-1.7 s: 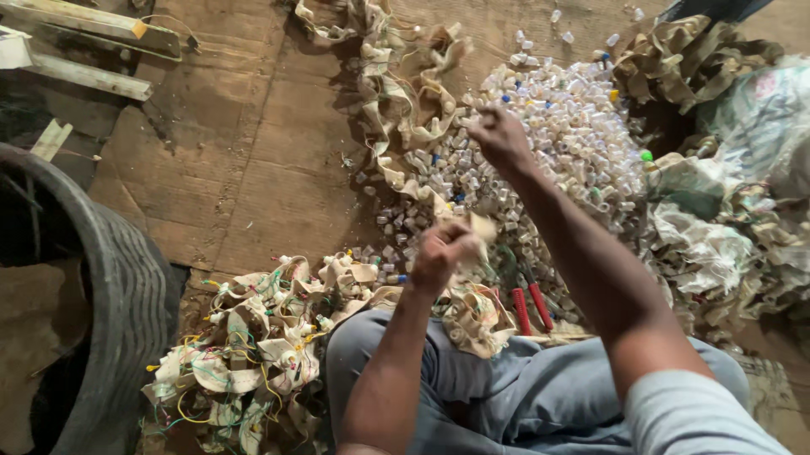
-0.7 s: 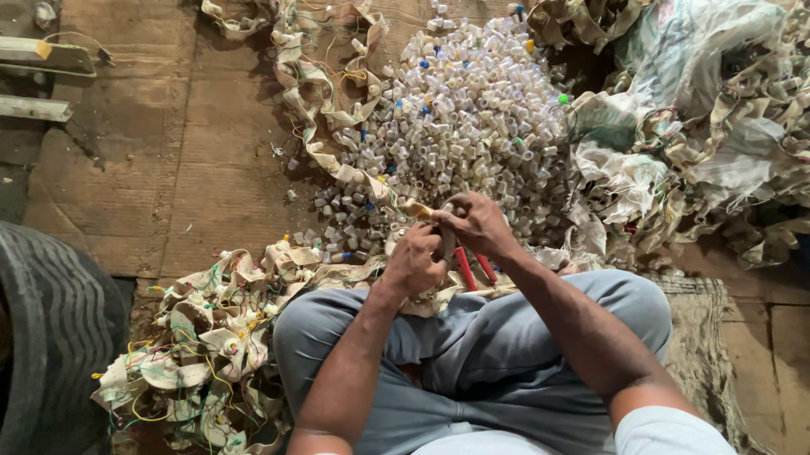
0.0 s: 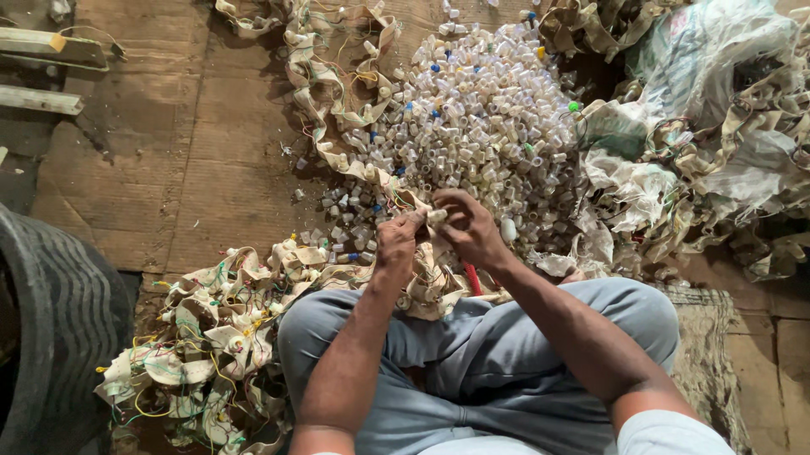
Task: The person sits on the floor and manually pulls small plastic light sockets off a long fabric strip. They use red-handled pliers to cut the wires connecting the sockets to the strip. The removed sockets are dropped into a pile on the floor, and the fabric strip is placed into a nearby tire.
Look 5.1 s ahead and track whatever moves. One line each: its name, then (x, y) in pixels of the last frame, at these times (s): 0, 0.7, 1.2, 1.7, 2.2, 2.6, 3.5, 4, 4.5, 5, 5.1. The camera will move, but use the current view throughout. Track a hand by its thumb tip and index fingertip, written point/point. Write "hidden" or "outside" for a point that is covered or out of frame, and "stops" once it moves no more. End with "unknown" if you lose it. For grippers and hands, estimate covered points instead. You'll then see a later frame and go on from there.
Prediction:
long beige fabric strip with wires and sockets: (397, 191) (404, 198) (419, 189) (407, 191) (407, 188) (408, 187) (408, 189) (401, 195) stops
left hand: (423, 210)/(432, 214) (427, 216)/(432, 230) (430, 225)/(439, 227) (425, 213)/(430, 212) (425, 214)/(428, 210) (423, 213)/(427, 207) (420, 213)/(422, 214) (412, 208)/(413, 209) stops
right hand: (438, 221)/(437, 203) (469, 204)/(463, 197) (446, 202)/(444, 208) (439, 226)/(439, 222) (443, 218)/(442, 214) (449, 209)/(447, 199) (441, 210)/(438, 202) (433, 218)/(428, 211) (434, 212)/(437, 208) (445, 206)/(444, 200) (459, 198)/(459, 191)

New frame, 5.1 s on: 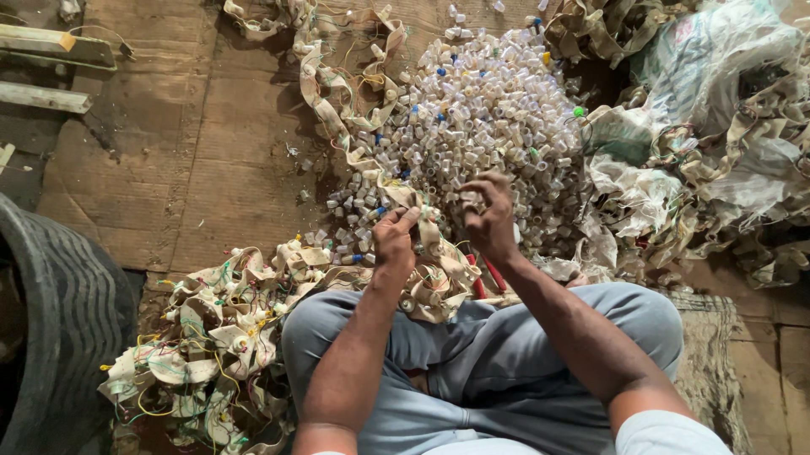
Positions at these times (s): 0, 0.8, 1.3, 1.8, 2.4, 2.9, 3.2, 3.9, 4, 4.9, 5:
long beige fabric strip with wires and sockets: (402, 197) (407, 190) (418, 192) (423, 189) (414, 193) (434, 189) (419, 181) (414, 182) (414, 183) stops
left hand: (416, 211)/(419, 210) (424, 209)/(428, 210) (425, 209)/(427, 209) (420, 210)/(423, 207) (423, 212)/(424, 212) (437, 235)/(446, 229) (430, 219)/(429, 205) (426, 210)/(430, 214) (426, 207)/(430, 212) (446, 225)/(448, 231) (447, 229)/(447, 236)
right hand: (463, 199)/(464, 192) (443, 214)/(437, 203) (444, 208)/(442, 199) (447, 213)/(450, 210) (456, 198)/(452, 194) (456, 190)/(445, 184) (446, 204)/(441, 198) (440, 204)/(439, 207) (441, 207)/(439, 204) (435, 190)/(441, 211) (441, 199)/(439, 202)

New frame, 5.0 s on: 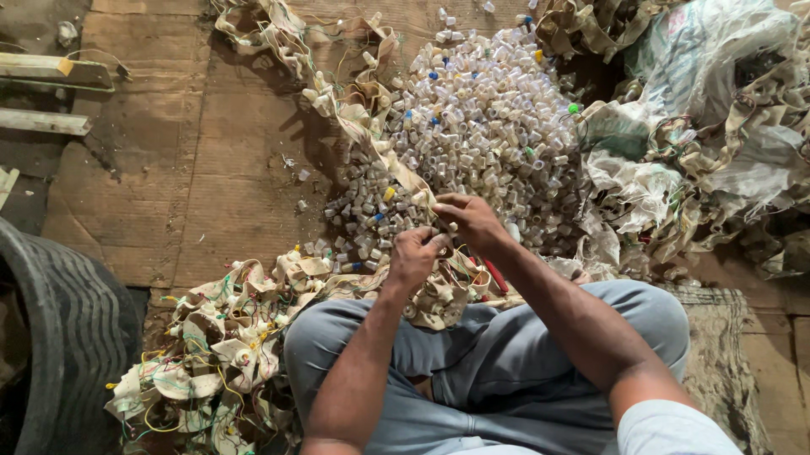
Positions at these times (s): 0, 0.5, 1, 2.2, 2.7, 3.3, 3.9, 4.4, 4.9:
left hand: (446, 233)/(446, 239) (423, 208)/(424, 210) (429, 212)/(428, 215) (438, 229)/(436, 216) (414, 209)/(413, 208) (414, 209)/(410, 205) (418, 215)/(419, 205) (415, 207)/(417, 208) (411, 208)/(413, 207)
right hand: (439, 203)/(437, 206) (440, 209)/(436, 210) (443, 205)/(436, 197) (445, 194)/(441, 201) (437, 211)/(436, 203) (439, 207)/(430, 202) (455, 194)/(454, 178) (431, 209)/(425, 207) (434, 213)/(430, 208)

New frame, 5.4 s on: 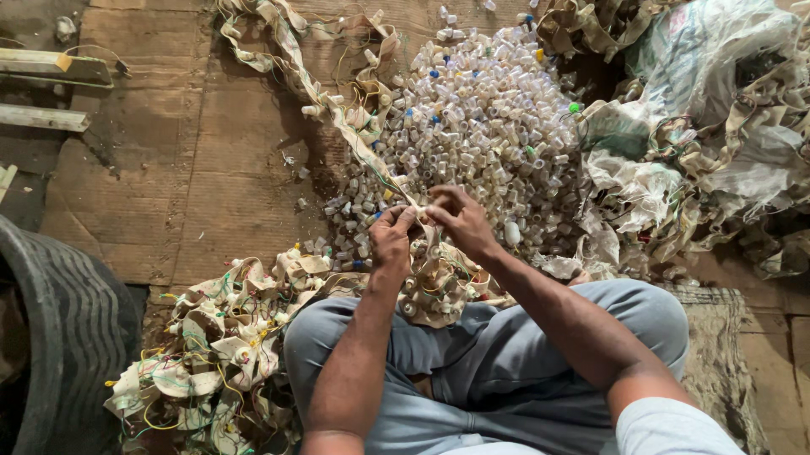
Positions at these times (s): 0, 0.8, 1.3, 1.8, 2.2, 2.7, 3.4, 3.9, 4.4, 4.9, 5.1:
long beige fabric strip with wires and sockets: (408, 197) (417, 203) (410, 197) (408, 194) (411, 198) (422, 201) (408, 202) (409, 201) (413, 214) (409, 192) (413, 193)
left hand: (410, 209)/(412, 209) (429, 238)/(432, 243) (419, 208)/(423, 210) (412, 209)/(416, 210) (413, 208)/(417, 208) (424, 221)/(428, 226) (418, 210)/(420, 208) (419, 210)/(422, 212) (410, 220)/(416, 210) (411, 210)/(412, 205) (422, 208)/(427, 206)
right hand: (434, 212)/(430, 210) (439, 195)/(434, 209) (433, 207)/(432, 209) (434, 214)/(432, 199) (465, 199)/(455, 187) (444, 197)/(440, 196) (439, 204)/(432, 207) (442, 210)/(437, 213) (460, 202)/(454, 185) (432, 199)/(431, 202) (438, 211)/(436, 209)

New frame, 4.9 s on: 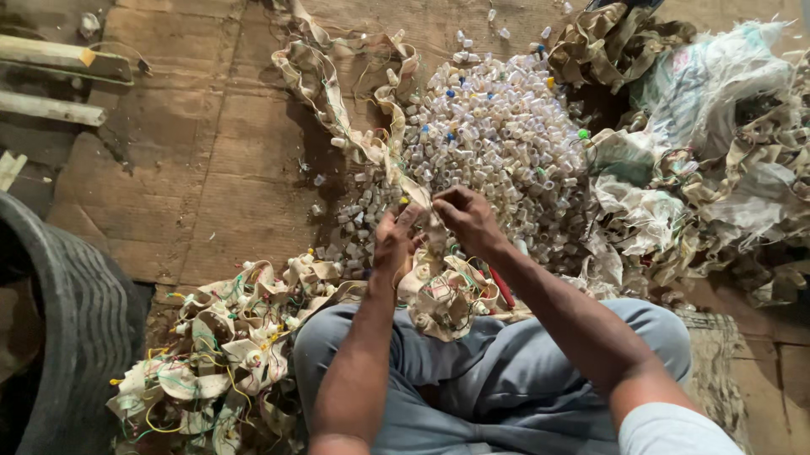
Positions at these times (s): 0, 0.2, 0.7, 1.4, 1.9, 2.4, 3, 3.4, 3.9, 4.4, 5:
long beige fabric strip with wires and sockets: (415, 196) (420, 196) (427, 205) (426, 217) (409, 202) (411, 203) (417, 202) (423, 210) (413, 206) (411, 207) (417, 210)
left hand: (415, 213)/(416, 209) (429, 212)/(433, 210) (437, 220)/(438, 225) (442, 249)/(438, 247) (422, 225)/(418, 223) (421, 218)/(416, 221) (438, 235)/(435, 238) (448, 251)/(442, 254) (420, 219)/(424, 221) (419, 218)/(420, 221) (428, 227)/(431, 229)
right hand: (438, 204)/(437, 207) (445, 216)/(442, 214) (462, 235)/(459, 216) (446, 221)/(447, 203) (436, 211)/(427, 211) (430, 216)/(430, 212) (440, 210)/(442, 191) (441, 205)/(436, 206) (441, 207)/(434, 210) (439, 216)/(432, 216) (438, 213)/(437, 216)

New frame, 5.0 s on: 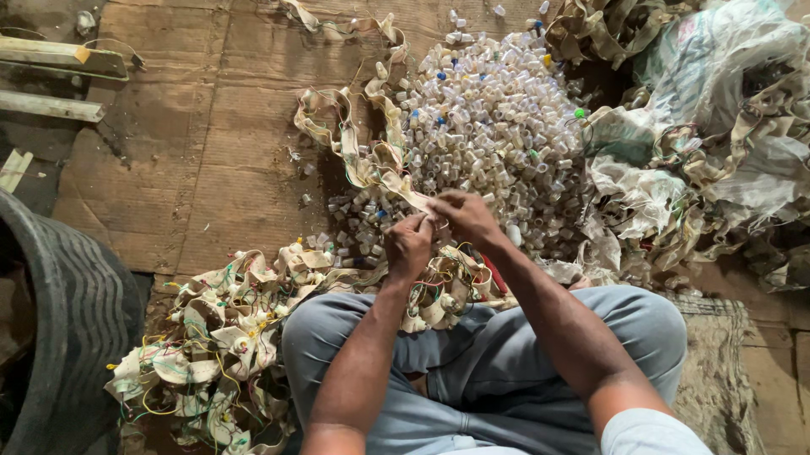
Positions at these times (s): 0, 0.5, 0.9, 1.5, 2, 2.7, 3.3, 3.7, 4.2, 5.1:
long beige fabric strip with wires and sockets: (416, 201) (409, 206) (410, 198) (415, 200) (416, 203) (407, 209) (423, 198) (422, 168) (418, 140) (405, 210)
left hand: (427, 218)/(430, 221) (398, 202)/(401, 208) (416, 209)/(417, 218) (420, 210)/(417, 218) (421, 210)/(421, 219) (369, 182)/(363, 174) outside/(183, 4) (285, 59)/(275, 56) outside (411, 205)/(424, 210)
right hand: (437, 204)/(437, 207) (423, 224)/(427, 216) (426, 209)/(429, 214) (436, 207)/(436, 202) (465, 193)/(467, 179) (437, 253)/(431, 246) (509, 221)/(511, 211) (513, 205)/(511, 195) (483, 203)/(479, 195) (454, 199)/(448, 201)

